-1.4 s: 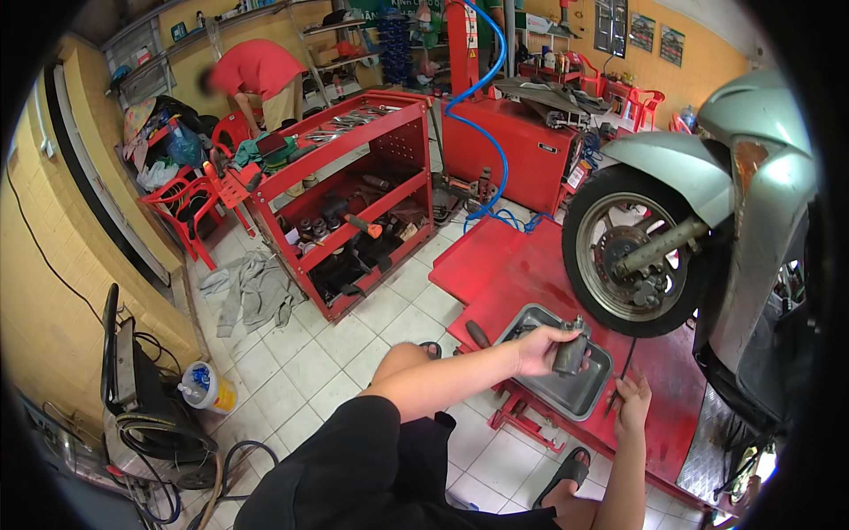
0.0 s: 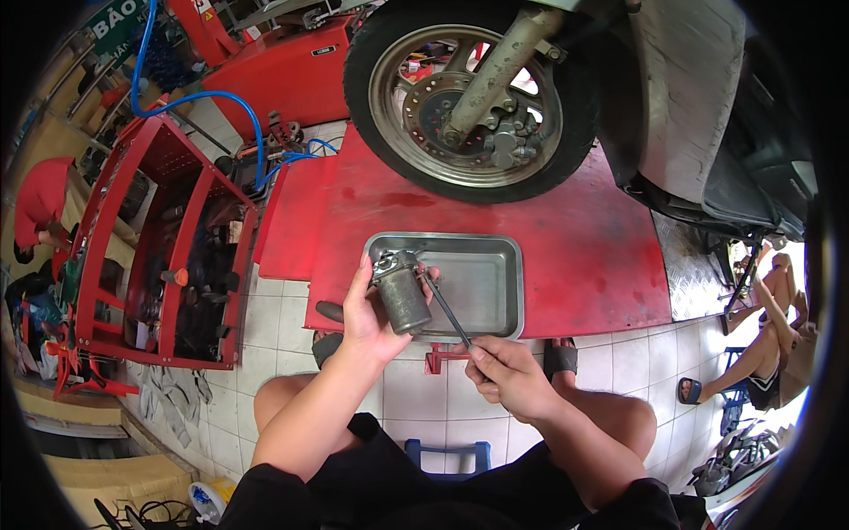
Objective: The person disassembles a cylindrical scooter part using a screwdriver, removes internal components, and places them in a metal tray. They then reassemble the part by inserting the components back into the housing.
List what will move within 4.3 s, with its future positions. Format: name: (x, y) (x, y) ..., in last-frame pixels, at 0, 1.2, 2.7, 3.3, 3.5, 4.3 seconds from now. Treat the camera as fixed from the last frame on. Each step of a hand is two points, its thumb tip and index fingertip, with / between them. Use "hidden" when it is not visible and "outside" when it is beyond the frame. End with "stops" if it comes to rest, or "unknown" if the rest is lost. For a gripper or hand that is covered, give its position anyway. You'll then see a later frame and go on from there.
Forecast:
cylindrical metal starter motor: (401, 294) (390, 297) (413, 306) (421, 304) (422, 307) (430, 313)
long black screwdriver shaft: (458, 327) (445, 348) (460, 356) (464, 335) (462, 357) (464, 369)
left hand: (360, 252)/(412, 256) (349, 259)/(403, 260) (381, 268)/(418, 266) (397, 267)/(429, 272) (398, 270)/(432, 277) (408, 272)/(440, 282)
right hand: (476, 351)/(455, 356) (458, 351)/(434, 364) (471, 352)/(458, 374) (467, 355)/(459, 357) (466, 372)/(447, 364) (465, 390)/(452, 361)

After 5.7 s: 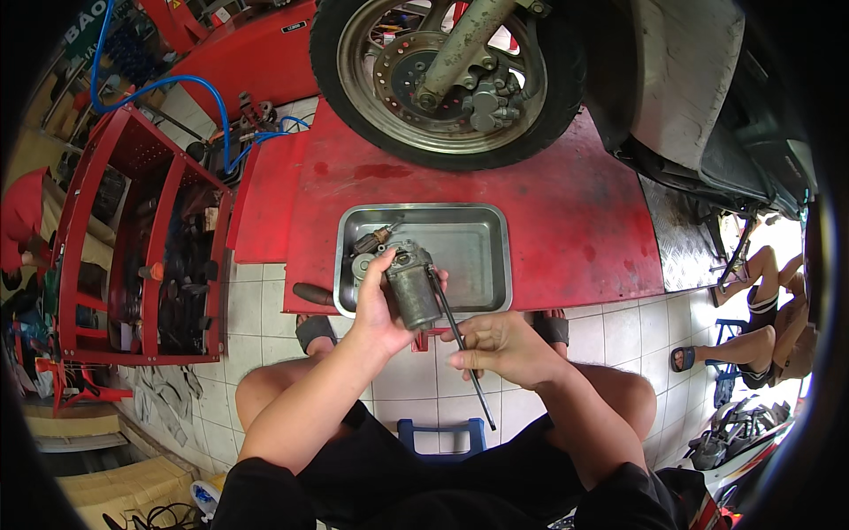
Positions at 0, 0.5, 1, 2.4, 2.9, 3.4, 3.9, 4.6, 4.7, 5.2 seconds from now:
cylindrical metal starter motor: (411, 289) (415, 288) (416, 293) (401, 286) (401, 277) (399, 284) (392, 289) (398, 285) (398, 285) (418, 280)
long black screwdriver shaft: (463, 351) (467, 351) (463, 359) (444, 356) (437, 355) (443, 358) (439, 359) (447, 352) stops
left hand: (389, 248)/(429, 256) (390, 246)/(430, 257) (392, 249)/(430, 262) (377, 243)/(416, 257) (379, 231)/(417, 248) (379, 238)/(415, 255) (370, 243)/(412, 257) (375, 238)/(416, 254) (377, 238)/(418, 255) (407, 234)/(428, 250)
right hand: (454, 362)/(444, 342) (456, 364)/(447, 348) (460, 373)/(445, 348) (432, 361)/(417, 346) (436, 361)/(415, 337) (434, 365)/(428, 361) (436, 377)/(420, 359) (444, 369)/(435, 347) (442, 369)/(434, 350) (454, 355)/(441, 334)

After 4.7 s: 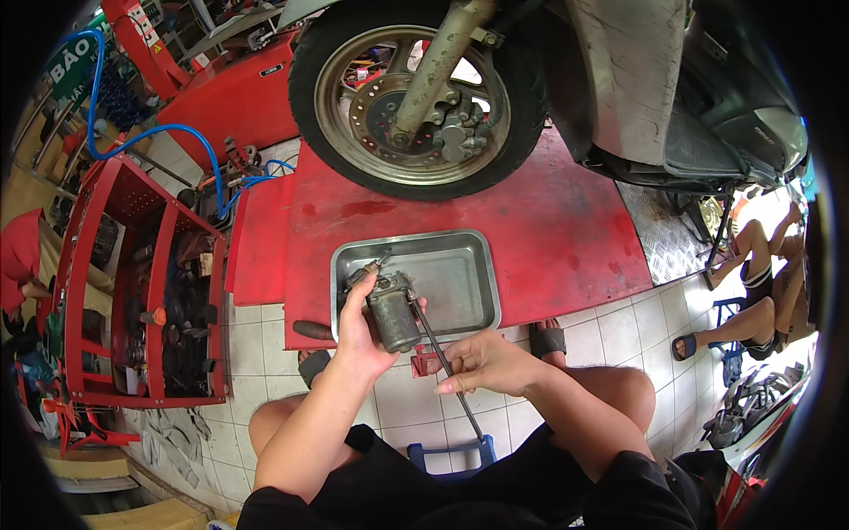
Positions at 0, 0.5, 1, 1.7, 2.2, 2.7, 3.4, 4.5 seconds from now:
cylindrical metal starter motor: (391, 314) (410, 308) (429, 285) (407, 305) (378, 314) (383, 314) (400, 312) (415, 321)
long black screwdriver shaft: (448, 371) (448, 366) (504, 363) (481, 352) (429, 349) (435, 346) (441, 333) (450, 380)
left hand: (367, 272)/(407, 284) (395, 266)/(417, 279) (451, 268)/(441, 274) (378, 274)/(411, 274) (347, 283)/(377, 277) (361, 284)/(387, 275) (383, 283)/(399, 279) (408, 282)/(420, 290)
right hand: (441, 388)/(432, 371) (451, 374)/(437, 357) (505, 370)/(499, 357) (484, 354)/(465, 340) (447, 359)/(433, 381) (450, 353)/(437, 374) (459, 351)/(456, 362) (450, 399)/(441, 388)

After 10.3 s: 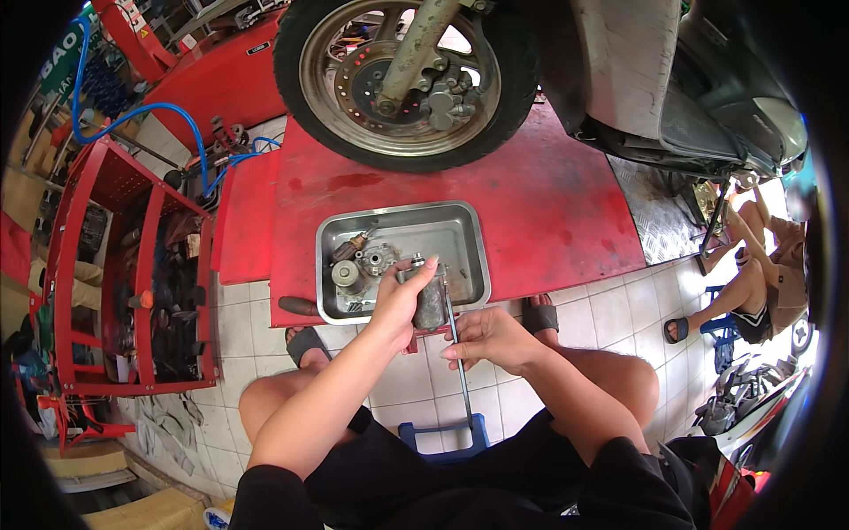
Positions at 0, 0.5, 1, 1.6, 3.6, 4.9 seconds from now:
cylindrical metal starter motor: (427, 294) (449, 277) (459, 273) (464, 267) (370, 280) (377, 274)
long black screwdriver shaft: (458, 351) (482, 344) (491, 351) (494, 356) (520, 268) (471, 263)
left hand: (431, 258)/(423, 263) (472, 249)/(444, 245) (484, 256)/(455, 239) (482, 264)/(462, 231) (357, 238)/(364, 242) (347, 237)/(366, 240)
right hand: (448, 352)/(446, 343) (474, 335)/(473, 330) (481, 318)/(476, 323) (485, 314)/(479, 316) (513, 278)/(510, 282) (492, 272)/(493, 275)

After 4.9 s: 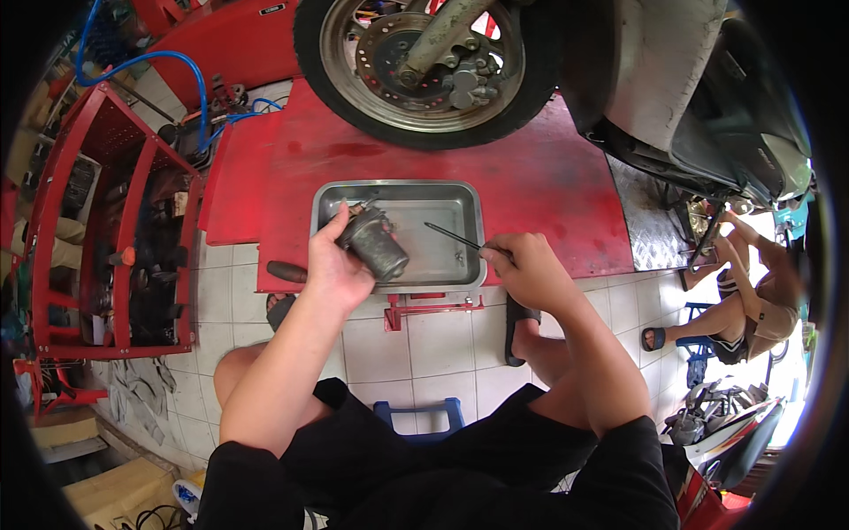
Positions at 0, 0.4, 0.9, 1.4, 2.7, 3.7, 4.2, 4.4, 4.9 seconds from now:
cylindrical metal starter motor: (374, 245) (403, 235) (401, 245) (389, 244) (411, 263) (452, 262) stops
long black screwdriver shaft: (471, 244) (464, 279) (481, 299) (438, 292) (440, 324) (482, 319) (474, 320) stops
left hand: (348, 204)/(367, 209) (356, 201)/(400, 201) (372, 205)/(398, 212) (353, 203)/(382, 215) (398, 214)/(409, 233) (447, 212)/(457, 236) (446, 210)/(457, 234) unknown
right hand: (491, 255)/(491, 258) (465, 280)/(453, 281) (475, 273)/(451, 291) (459, 305)/(456, 325) (444, 357)/(437, 342) (478, 353)/(462, 329) (479, 342)/(462, 320) (475, 341)/(459, 320) (470, 346)/(454, 325)

